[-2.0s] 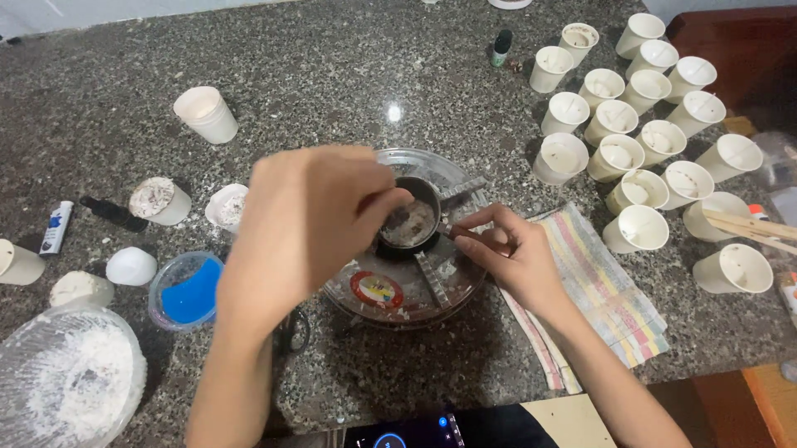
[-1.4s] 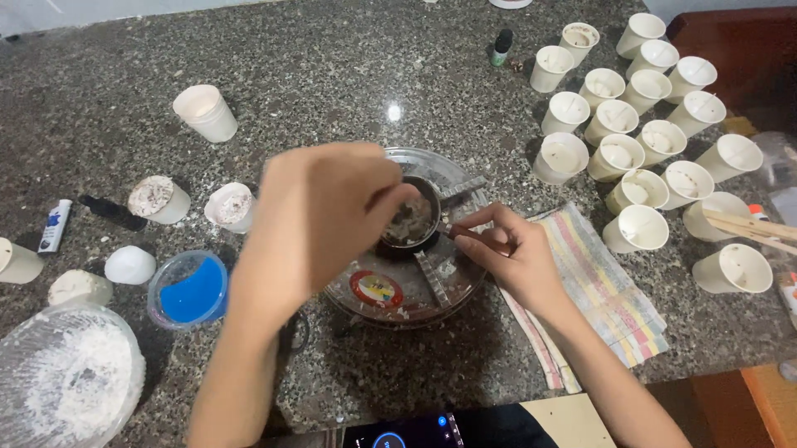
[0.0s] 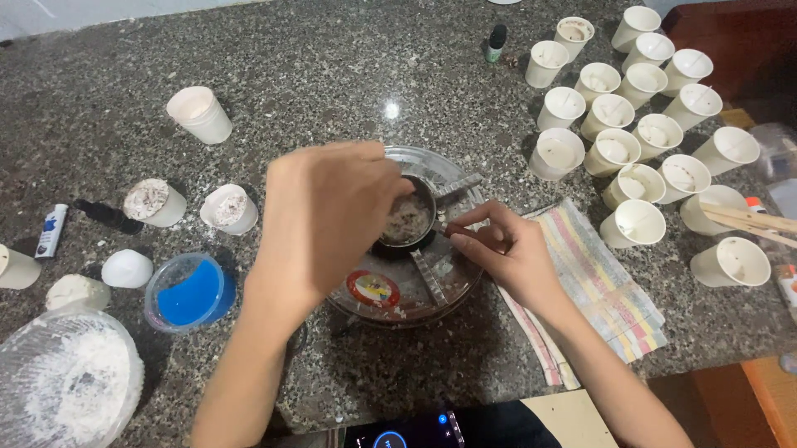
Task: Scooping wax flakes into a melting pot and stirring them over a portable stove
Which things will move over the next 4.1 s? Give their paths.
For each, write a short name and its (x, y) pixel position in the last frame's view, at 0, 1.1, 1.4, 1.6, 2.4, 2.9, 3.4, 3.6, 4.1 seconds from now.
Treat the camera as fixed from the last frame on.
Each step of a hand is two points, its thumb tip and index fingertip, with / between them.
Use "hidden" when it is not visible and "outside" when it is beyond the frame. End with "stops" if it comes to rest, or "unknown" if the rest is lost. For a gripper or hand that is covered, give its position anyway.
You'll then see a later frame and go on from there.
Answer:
metal spoon: hidden (374, 168) (384, 189) (383, 193) (387, 200) (397, 208) (390, 202) (387, 199) hidden
left hand: (407, 169)/(367, 213) (372, 131)/(323, 174) (383, 159)/(387, 176) (380, 167)/(382, 188) (389, 155)/(362, 205) (387, 165)/(351, 212) (415, 182)/(377, 212) (389, 159)/(355, 204) (409, 173)/(380, 211)

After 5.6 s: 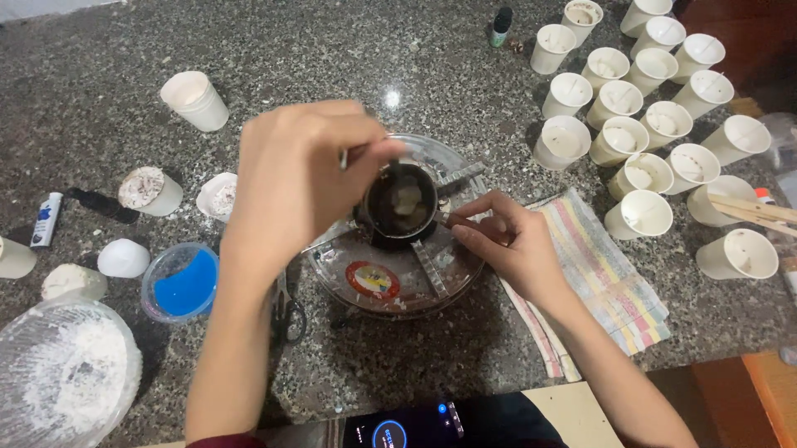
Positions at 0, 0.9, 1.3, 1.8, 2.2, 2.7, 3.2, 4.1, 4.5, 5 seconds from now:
metal spoon: (395, 172) (397, 196) (379, 194) (381, 207) (381, 199) (386, 207) hidden hidden (395, 199) (401, 211)
left hand: (401, 134)/(379, 179) (382, 170)/(343, 214) (365, 169)/(348, 204) (368, 188)/(317, 222) (363, 188)/(316, 222) (367, 200)/(339, 227) (418, 187)/(398, 229) (409, 194)/(359, 232) (377, 179)/(331, 224) (391, 195)/(351, 239)

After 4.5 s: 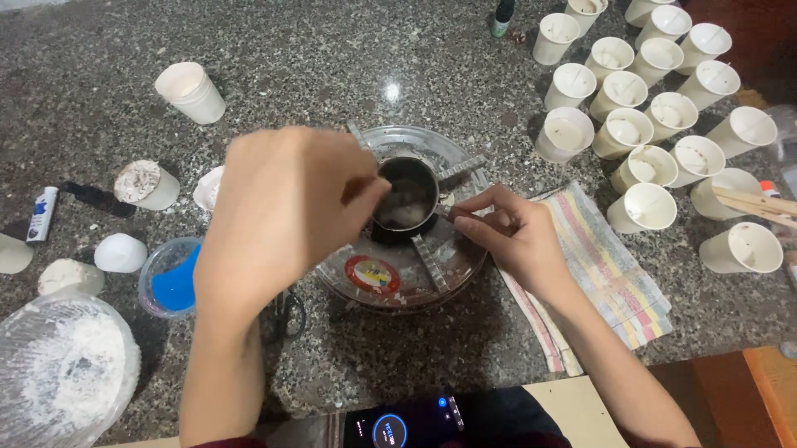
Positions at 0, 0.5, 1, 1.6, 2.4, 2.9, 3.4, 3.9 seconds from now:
metal spoon: (392, 193) (399, 205) (378, 181) (394, 184) (376, 167) (363, 198) (391, 175) (414, 188)
left hand: (375, 173)/(328, 219) (389, 189)/(348, 234) (357, 164)/(313, 206) (378, 146)/(356, 198) (354, 139)/(329, 187) (338, 172)/(300, 206) (370, 153)/(374, 174) (408, 159)/(374, 195)

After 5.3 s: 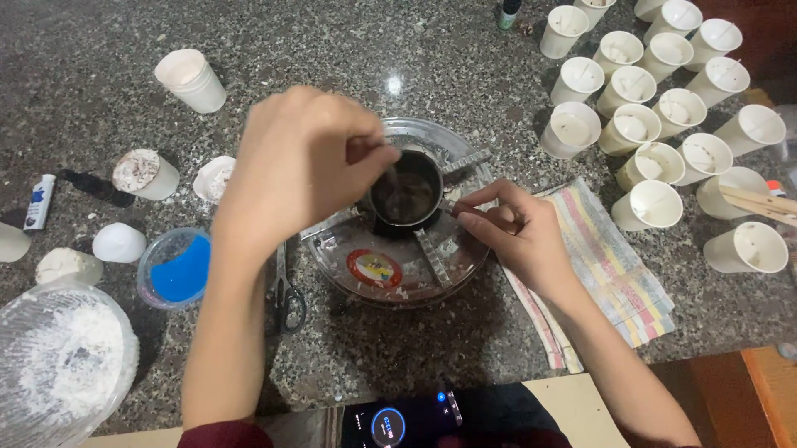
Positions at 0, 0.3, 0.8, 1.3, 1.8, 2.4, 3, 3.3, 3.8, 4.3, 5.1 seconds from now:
metal spoon: (392, 175) (403, 161) (408, 173) (389, 178) (377, 157) (386, 180) (401, 164) (376, 153) (390, 152) (372, 185) (352, 217)
left hand: (389, 147)/(339, 180) (389, 125)/(369, 168) (407, 146)/(369, 183) (383, 154)/(330, 180) (365, 128)/(310, 157) (379, 149)/(351, 189) (397, 141)/(388, 163) (382, 125)/(311, 161) (387, 123)/(332, 160) (349, 175)/(305, 218) (350, 315)/(340, 308)

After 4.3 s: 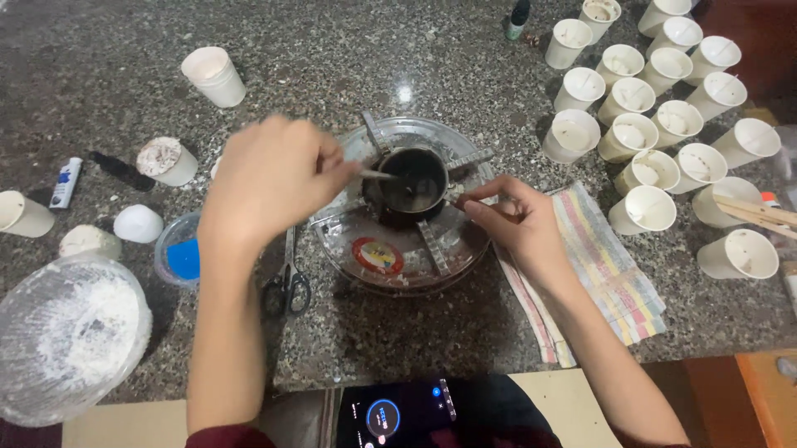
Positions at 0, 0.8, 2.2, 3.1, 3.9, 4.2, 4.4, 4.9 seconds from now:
metal spoon: (380, 175) (359, 205) (370, 220) (373, 215) (378, 218) (381, 223) (382, 217) (381, 216)
small metal melting pot with wooden handle: (412, 182) (413, 189) (415, 199) stops
left hand: (359, 163)/(317, 200) (353, 297)/(344, 291) (335, 223)/(331, 251) (353, 223)/(351, 241) (346, 228)/(343, 247) (358, 242)/(352, 253) (362, 241)/(339, 251) (365, 216)/(324, 239)
right hand: (467, 204)/(468, 205) (465, 208)/(465, 197) (467, 218)/(467, 205) (467, 230)/(476, 196) (521, 236)/(537, 200) (554, 259)/(556, 260) (384, 388)/(374, 378) (96, 363)/(173, 305)

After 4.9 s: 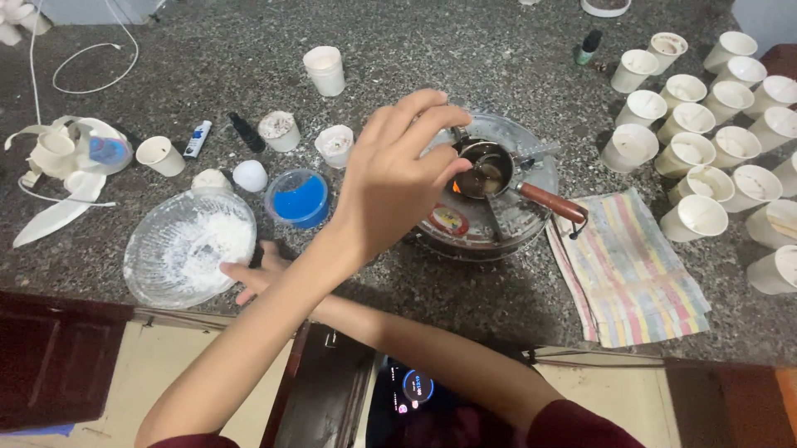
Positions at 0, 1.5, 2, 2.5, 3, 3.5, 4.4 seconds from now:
metal spoon: (471, 171) (458, 191) (472, 198) (461, 134) (480, 149) (503, 107) (601, 61)
clear plastic bowl of wax flakes: (191, 248) (511, 227) (527, 243) (648, 245) (686, 211) (625, 158) (666, 90)
left hand: (468, 157)/(435, 169) (417, 165)/(417, 186) (429, 170)/(431, 186) (409, 110)/(413, 126) (461, 148)/(448, 160) (448, 82)/(451, 103) (572, 32)/(565, 51)
right hand: (221, 265)/(267, 244) (608, 227)/(556, 206) (631, 218)/(553, 243) (779, 264)/(682, 243) outside/(730, 217) (647, 272)/(646, 199) (742, 145)/(684, 107)

